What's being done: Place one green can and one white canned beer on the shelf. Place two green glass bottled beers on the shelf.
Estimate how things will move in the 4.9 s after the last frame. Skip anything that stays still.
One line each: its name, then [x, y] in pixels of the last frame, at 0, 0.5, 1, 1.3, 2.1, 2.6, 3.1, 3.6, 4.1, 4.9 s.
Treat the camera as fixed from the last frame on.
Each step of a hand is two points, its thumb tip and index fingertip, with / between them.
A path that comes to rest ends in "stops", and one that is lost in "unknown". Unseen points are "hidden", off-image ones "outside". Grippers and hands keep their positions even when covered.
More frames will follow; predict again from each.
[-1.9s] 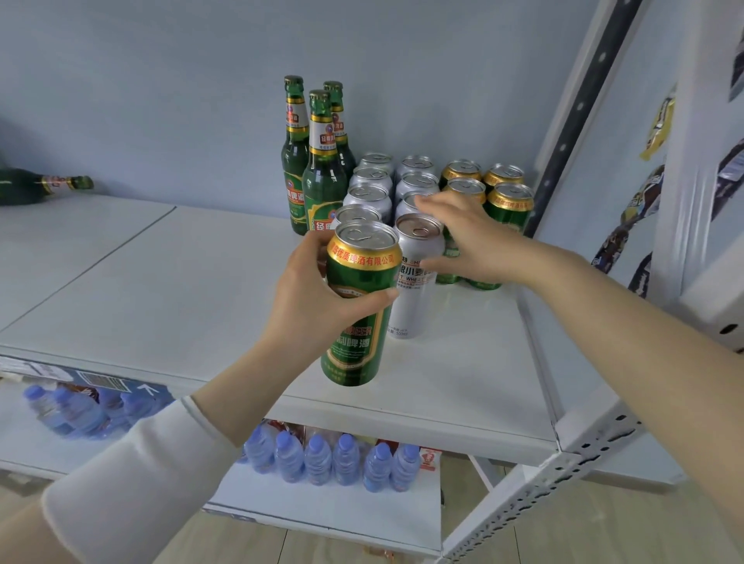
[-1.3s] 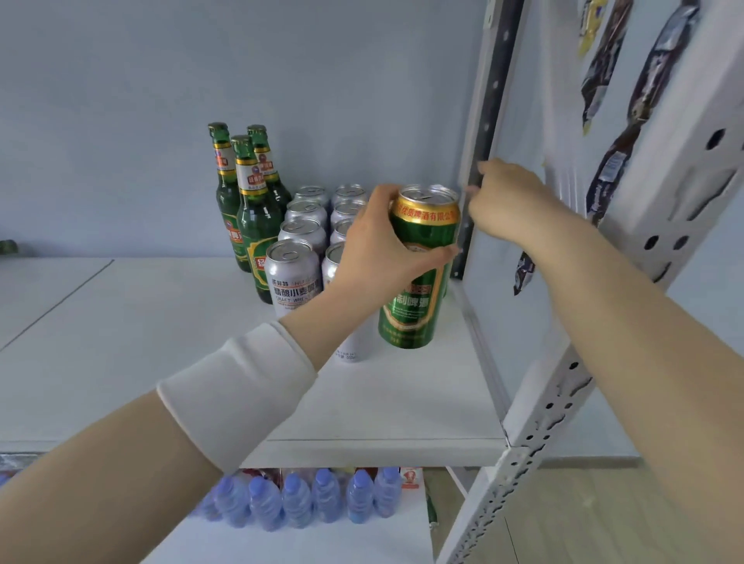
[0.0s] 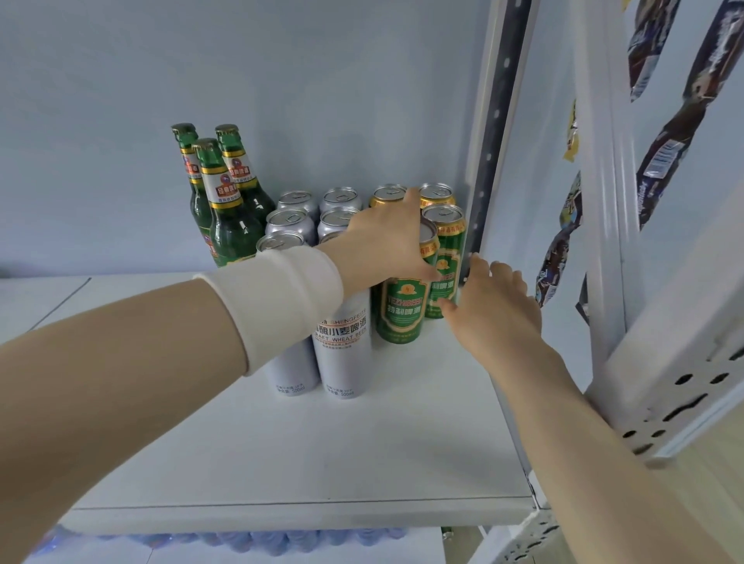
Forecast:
left hand: [441, 273]/[413, 204] [433, 283]/[392, 222] [423, 270]/[386, 200] [338, 247]/[302, 203] outside outside outside outside outside outside
right hand: [439, 295]/[475, 255] [439, 293]/[479, 251] [446, 299]/[480, 257] [389, 265]/[426, 220] outside outside outside outside outside outside

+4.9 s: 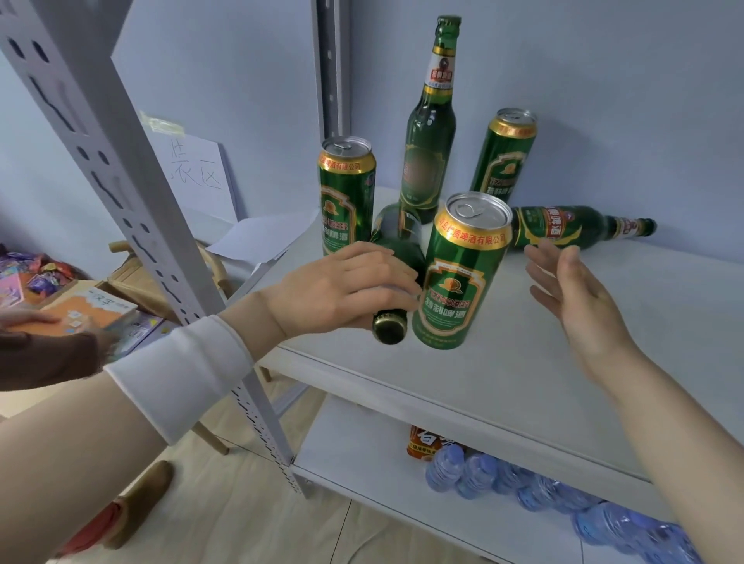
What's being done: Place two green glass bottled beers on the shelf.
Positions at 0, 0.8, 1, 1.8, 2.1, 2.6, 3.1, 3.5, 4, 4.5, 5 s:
green glass beer bottle: [395, 254] [403, 199] [405, 190] [408, 182] [410, 180] [465, 112] [712, 102] outside outside outside outside
green glass beer bottle: [570, 228] [570, 228] [570, 228] [564, 232] [593, 218] [723, 184] outside hidden hidden hidden hidden
left hand: [401, 307]/[420, 290] [428, 147]/[433, 123] [442, 123]/[443, 108] [448, 81]/[435, 85] [442, 57]/[429, 69] outside outside outside outside outside outside
right hand: [564, 248]/[531, 234] [592, 214]/[588, 240] [606, 203]/[593, 233] [635, 218]/[623, 230] [691, 173]/[678, 187] outside outside unknown

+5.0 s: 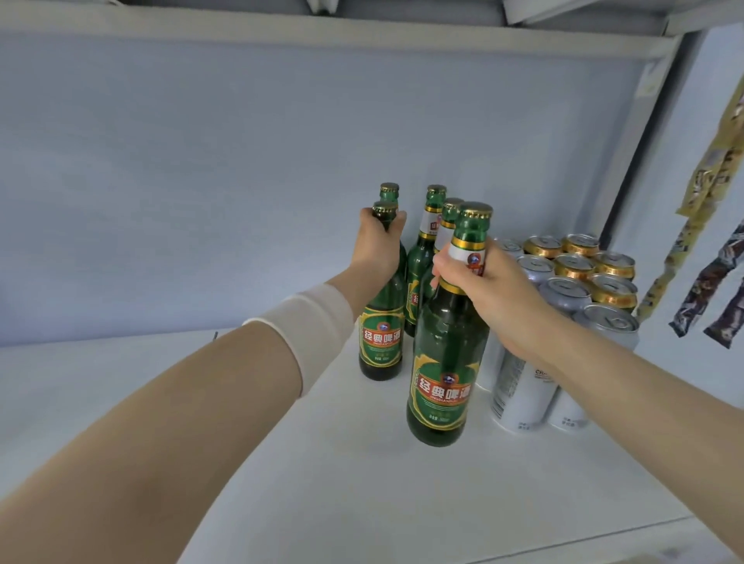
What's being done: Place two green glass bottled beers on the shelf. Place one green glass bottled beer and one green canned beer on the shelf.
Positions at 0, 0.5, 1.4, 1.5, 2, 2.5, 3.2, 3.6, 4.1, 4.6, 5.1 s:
green glass beer bottle: [382, 306] [394, 297] [393, 296] [393, 296] [394, 295] [394, 296] [384, 299] stops
green glass beer bottle: [450, 343] [472, 336] [463, 326] [464, 324] [461, 325] [460, 325] stops
left hand: [398, 209]/[386, 216] [414, 205]/[401, 210] [414, 209]/[402, 206] [416, 215]/[403, 208] [412, 231]/[405, 216] [413, 236]/[405, 218] [296, 241]/[287, 188] outside outside outside outside
right hand: [431, 254]/[434, 253] [453, 255]/[454, 253] [441, 262]/[442, 259] [445, 258]/[443, 247] [448, 265]/[445, 250] [445, 265]/[441, 251] [346, 219]/[383, 165] outside outside outside outside

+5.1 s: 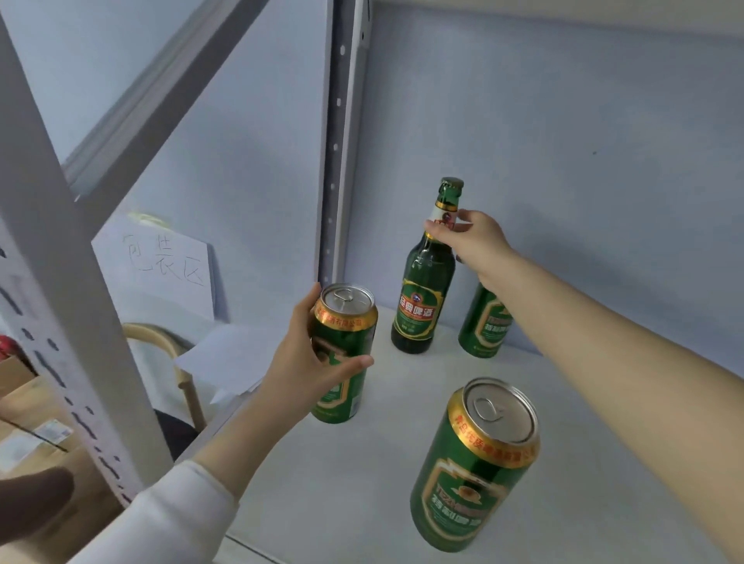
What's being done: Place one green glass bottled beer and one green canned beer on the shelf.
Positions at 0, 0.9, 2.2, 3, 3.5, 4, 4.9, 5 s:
green glass beer bottle: [425, 277] [480, 262] outside outside outside outside outside outside
green beer can: [339, 355] [322, 312] outside outside outside outside hidden hidden
left hand: [368, 359]/[327, 287] [367, 308]/[318, 256] outside outside outside outside unknown
right hand: [421, 222]/[448, 215] [505, 203]/[515, 195] outside outside outside outside outside unknown

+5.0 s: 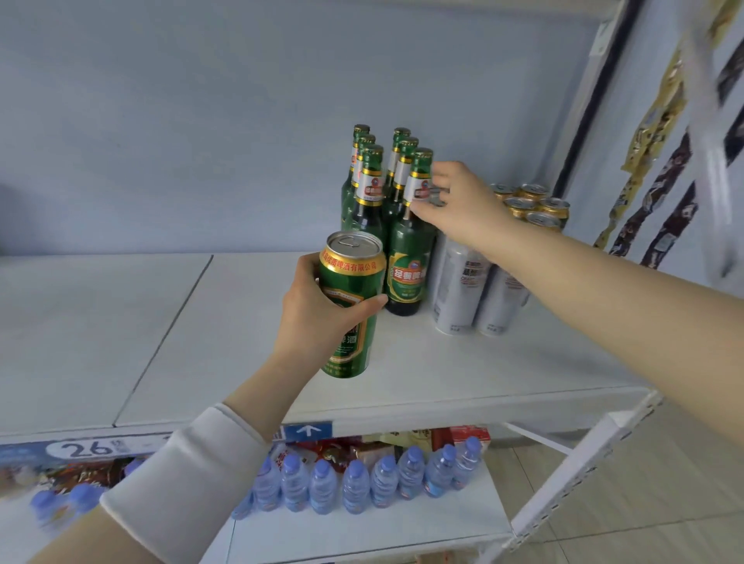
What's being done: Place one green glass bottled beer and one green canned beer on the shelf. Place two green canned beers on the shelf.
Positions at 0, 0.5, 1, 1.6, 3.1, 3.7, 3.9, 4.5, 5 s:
green beer can: [349, 305] [532, 321] [608, 277] [601, 267] [571, 261] [569, 254] stops
left hand: [386, 298]/[339, 256] [589, 311]/[521, 260] [660, 267]/[598, 227] [639, 264]/[599, 219] [595, 252]/[577, 216] [588, 245]/[580, 203] [575, 234]/[561, 197] [265, 281]/[241, 220] outside
right hand: [403, 204]/[421, 169] [628, 298]/[626, 242] [627, 362]/[627, 315] [591, 356]/[587, 316] [583, 331]/[580, 300] [577, 324]/[578, 297] [572, 308]/[575, 285] [330, 258]/[353, 228] [44, 268]/[84, 228]

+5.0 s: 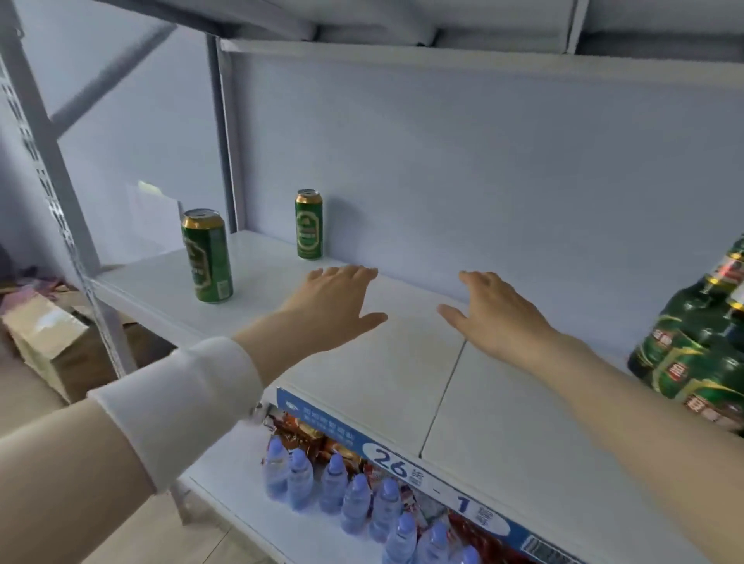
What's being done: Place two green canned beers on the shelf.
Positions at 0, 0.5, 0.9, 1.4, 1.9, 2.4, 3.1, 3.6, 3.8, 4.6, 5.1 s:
green beer can: [208, 256] [208, 256] [202, 253] [220, 262] [217, 251] [251, 274] outside outside outside outside outside
green beer can: [309, 224] [309, 224] [309, 224] [308, 222] [305, 225] [337, 238] outside outside outside outside outside
left hand: [391, 308]/[380, 257] [215, 227]/[212, 189] [195, 254]/[209, 208] [200, 269]/[218, 252] [201, 259]/[216, 238] [215, 278]/[254, 260] outside outside outside outside outside
right hand: [439, 300]/[460, 273] [261, 235]/[288, 221] [257, 219]/[302, 207] [289, 212]/[320, 215] [284, 215]/[311, 215] [314, 217]/[338, 216] outside outside outside outside outside

